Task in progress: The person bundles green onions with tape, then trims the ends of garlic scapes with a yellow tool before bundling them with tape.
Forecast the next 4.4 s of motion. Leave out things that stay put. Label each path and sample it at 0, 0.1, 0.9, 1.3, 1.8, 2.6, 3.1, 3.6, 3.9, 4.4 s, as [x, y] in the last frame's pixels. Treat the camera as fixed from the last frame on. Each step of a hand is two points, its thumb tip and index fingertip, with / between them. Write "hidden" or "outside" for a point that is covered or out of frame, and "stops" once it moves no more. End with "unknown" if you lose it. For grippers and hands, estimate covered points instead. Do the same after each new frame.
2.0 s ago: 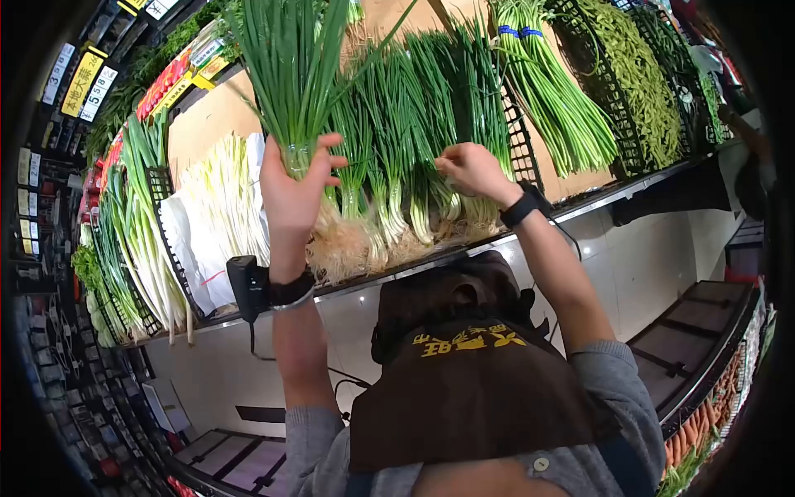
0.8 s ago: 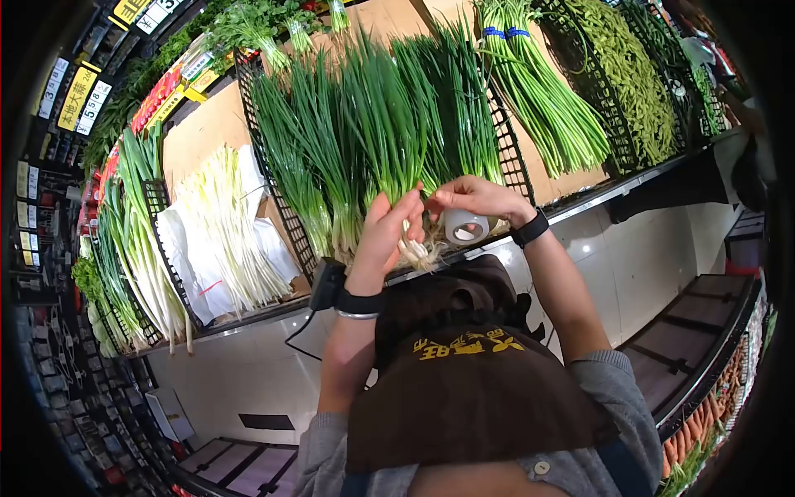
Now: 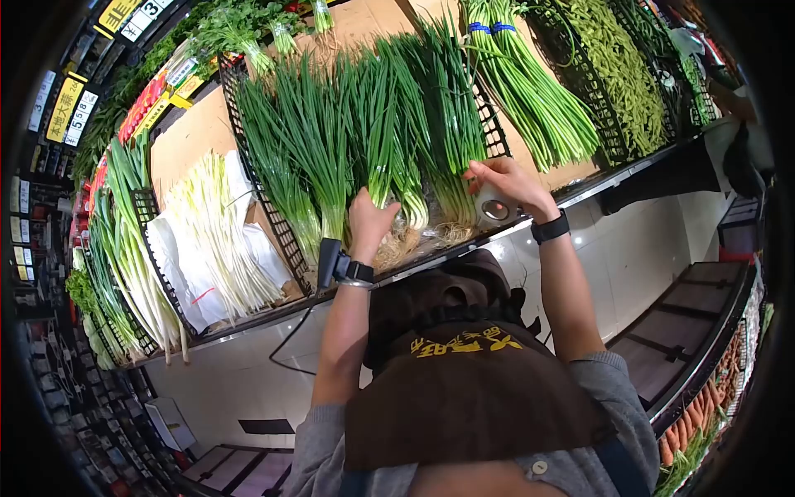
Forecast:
roll of clear tape: [496, 206] [509, 205] [479, 234] [472, 231] [425, 227] [438, 238] [453, 237] [449, 244] [439, 230] hidden
bunch of green onions: [378, 155] [407, 151] [439, 153] [405, 163] [406, 166] [407, 178] [421, 171] [425, 179] [397, 175] [281, 172]
left hand: [399, 205]/[382, 198] [436, 201]/[416, 196] [414, 189]/[401, 186] [412, 196]/[414, 202] [381, 204]/[395, 201] [409, 230]/[415, 238] [435, 235]/[422, 233] [423, 235]/[432, 247] [413, 208]/[409, 204] [301, 195]/[255, 189]
right hand: [473, 162]/[470, 183] [484, 165]/[486, 181] [450, 206]/[450, 214] [438, 197]/[450, 222] [417, 221]/[402, 209] [417, 219]/[418, 224] [419, 215]/[437, 224] [421, 232]/[426, 239] [414, 214]/[415, 213] [458, 175]/[461, 177]

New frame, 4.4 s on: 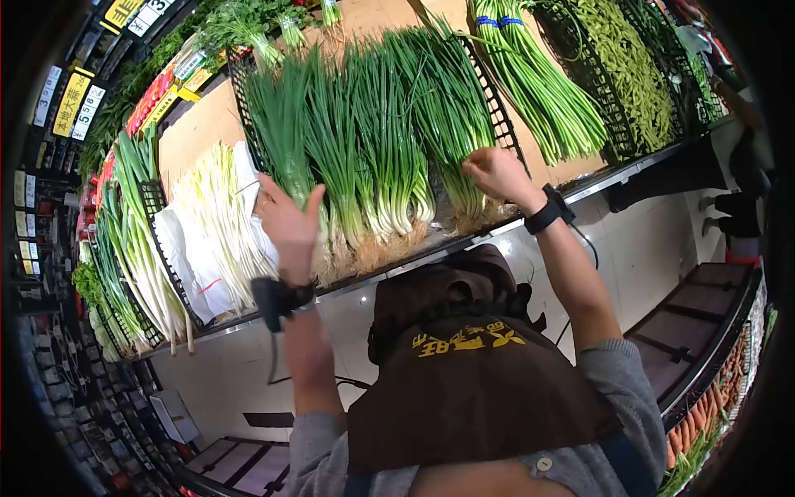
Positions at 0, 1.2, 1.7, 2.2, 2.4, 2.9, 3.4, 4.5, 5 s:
roll of clear tape: hidden [486, 213] [436, 229] [444, 238] [443, 233] [460, 241] [464, 234] [501, 208] [490, 208]
bunch of green onions: hidden [403, 145] [430, 149] [431, 166] [429, 165] [440, 162] [418, 167] [299, 161] [299, 161]
bunch of green onions: hidden hidden hidden hidden hidden hidden hidden [408, 145] [441, 144]
left hand: [309, 184]/[263, 177] [389, 172]/[417, 168] [425, 215]/[399, 191] [394, 197]/[429, 214] [407, 207]/[417, 214] [409, 234]/[438, 251] [427, 210]/[431, 212] [428, 205]/[407, 194] [470, 213]/[462, 195]
right hand: [466, 165]/[469, 168] [458, 187]/[455, 194] [405, 203]/[423, 220] [423, 211]/[412, 215] [419, 215]/[428, 229] [439, 212]/[432, 222] [432, 213]/[441, 225] [474, 190]/[492, 187] [462, 187]/[463, 198]

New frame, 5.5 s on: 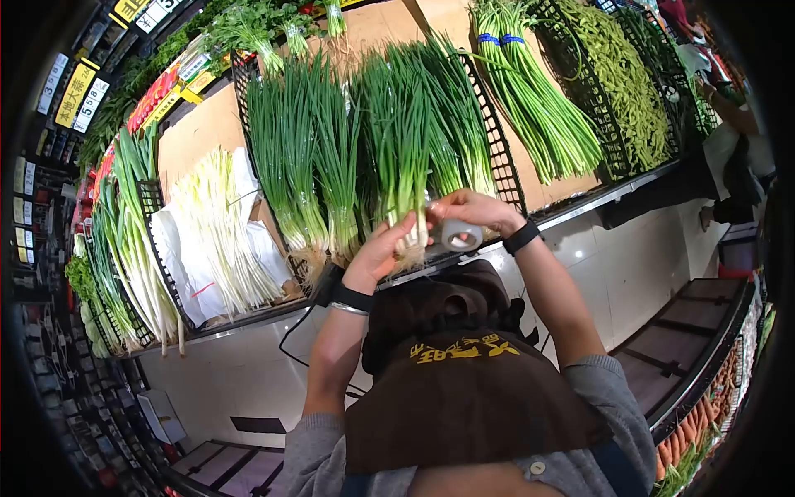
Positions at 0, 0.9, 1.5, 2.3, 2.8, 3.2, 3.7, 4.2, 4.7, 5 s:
roll of clear tape: [461, 235] [446, 246] [444, 257] [457, 255] hidden hidden hidden [516, 225] [505, 224] [490, 240]
bunch of green onions: [405, 168] [433, 164] [444, 192] [469, 176] [414, 173] [373, 172] [348, 163] [343, 170] stops
bunch of green onions: hidden hidden hidden hidden hidden hidden [401, 162] [402, 147] [416, 145] [432, 165]
left hand: [411, 214]/[428, 215] [439, 226]/[421, 209] [404, 213]/[431, 239] [415, 246]/[433, 265] [425, 221]/[424, 219] [392, 206]/[394, 183] [390, 207]/[361, 201] [417, 197]/[420, 194] [437, 188]/[446, 193] [441, 199]/[442, 206]
right hand: [432, 208]/[435, 227] [414, 213]/[433, 234] [426, 237]/[410, 220] [436, 231]/[430, 237] [431, 227]/[429, 225] [440, 170]/[444, 169] [491, 180]/[494, 181] [489, 194]/[498, 196] [483, 202]/[489, 201] [459, 215]/[467, 228]

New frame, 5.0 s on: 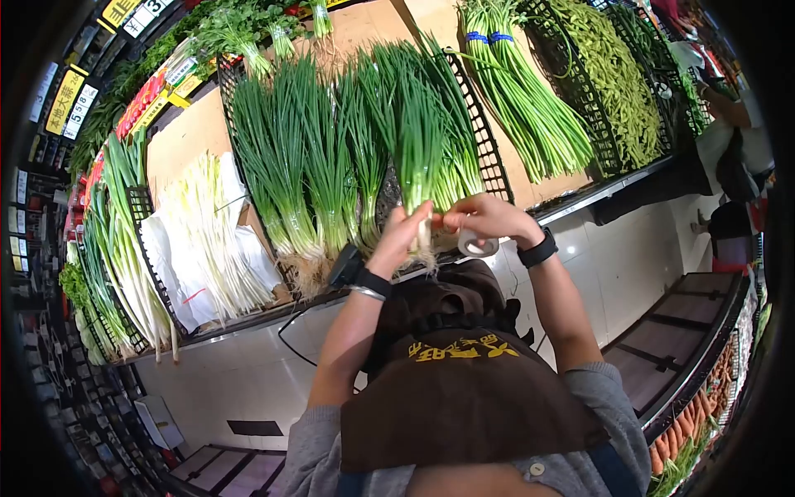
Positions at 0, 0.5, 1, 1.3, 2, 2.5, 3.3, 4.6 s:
roll of clear tape: [478, 242] [425, 240] [436, 251] [424, 244] [441, 244] [434, 238] [489, 212] [431, 237]
bunch of green onions: [419, 168] [416, 165] [420, 182] [403, 173] [428, 166] [390, 173] [314, 166] [314, 166]
bunch of green onions: hidden hidden hidden hidden hidden hidden [430, 153] [403, 169]
left hand: [428, 201]/[430, 208] [417, 220]/[385, 224] [392, 211]/[414, 240] [375, 208]/[388, 239] [403, 251]/[423, 258] [406, 212]/[408, 216] [458, 204]/[446, 206] [393, 214]/[385, 204]
right hand: [446, 218]/[455, 230] [394, 205]/[411, 225] [415, 225]/[403, 225] [403, 218]/[413, 229] [424, 224]/[414, 223] [409, 217]/[419, 218] [472, 183]/[474, 190] [414, 217]/[406, 225]

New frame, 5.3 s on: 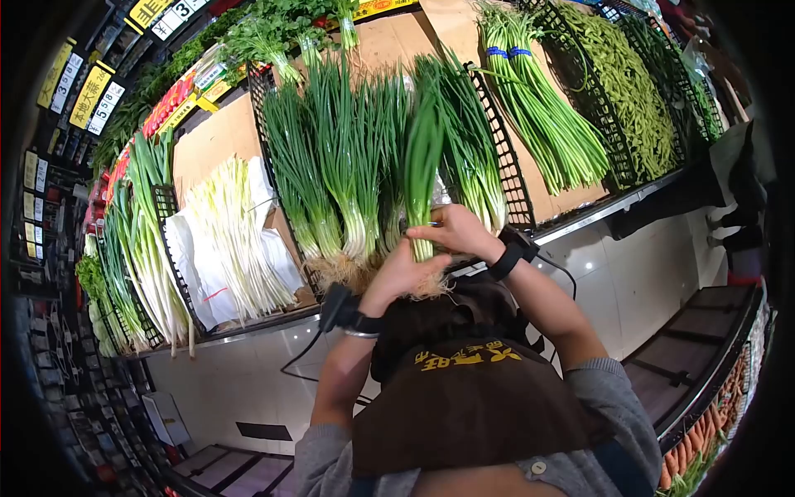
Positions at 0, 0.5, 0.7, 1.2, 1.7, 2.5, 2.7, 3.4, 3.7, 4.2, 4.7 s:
roll of clear tape: [456, 253] [457, 260] [457, 249] [469, 253] [471, 248] hidden hidden [529, 219] [528, 233] [503, 240] [513, 251]
bunch of green onions: [421, 180] [438, 192] [433, 186] [446, 177] [441, 179] [409, 194] [406, 197] [364, 162] hidden hidden hidden
bunch of green onions: hidden hidden hidden hidden hidden hidden hidden [470, 162] [464, 167] [425, 174] [431, 190]
left hand: [434, 245]/[428, 238] [418, 250]/[441, 266] [405, 235]/[393, 211] [394, 192]/[397, 191] [348, 283]/[306, 254] [432, 243]/[425, 230] [431, 236]/[426, 228] [460, 213]/[434, 195] [479, 202]/[478, 201] [435, 215]/[432, 212] [442, 234]/[444, 229]
right hand: [414, 235]/[439, 233] [440, 232]/[435, 246] [433, 229]/[433, 238] [446, 229]/[452, 239] [443, 230]/[450, 238] [418, 246]/[437, 242] [430, 242]/[434, 249] [518, 187]/[519, 201] [513, 206]/[515, 207] [474, 219]/[474, 218] [451, 205]/[456, 196]

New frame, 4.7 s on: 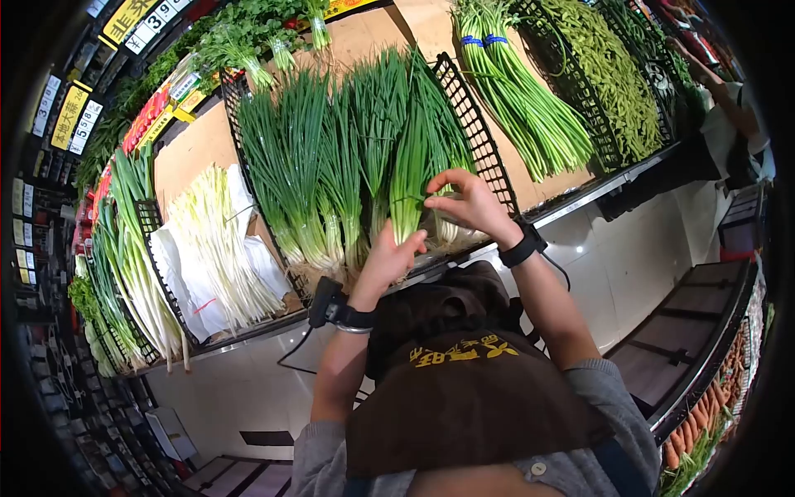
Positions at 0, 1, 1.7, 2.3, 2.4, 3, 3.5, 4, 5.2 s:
roll of clear tape: [498, 243] [527, 272] [452, 264] [467, 250] [444, 256] [454, 262] [458, 245] hidden hidden
bunch of green onions: [407, 186] [402, 181] [438, 181] [422, 185] [434, 183] [421, 189] [444, 175] [384, 185] [315, 179]
left hand: [422, 230]/[424, 224] [400, 210]/[414, 216] [449, 246]/[425, 229] [412, 254]/[393, 231] [415, 260]/[403, 232] [404, 244]/[394, 222] [360, 307]/[361, 282] [387, 267]/[372, 245] [340, 214]/[342, 213]
right hand: [430, 200]/[435, 190] [514, 271]/[518, 266] [429, 225]/[438, 232] [450, 216]/[451, 221] [423, 226]/[427, 235] [431, 237]/[441, 236] [438, 216]/[438, 225] [391, 233]/[417, 226] [450, 208]/[449, 207]

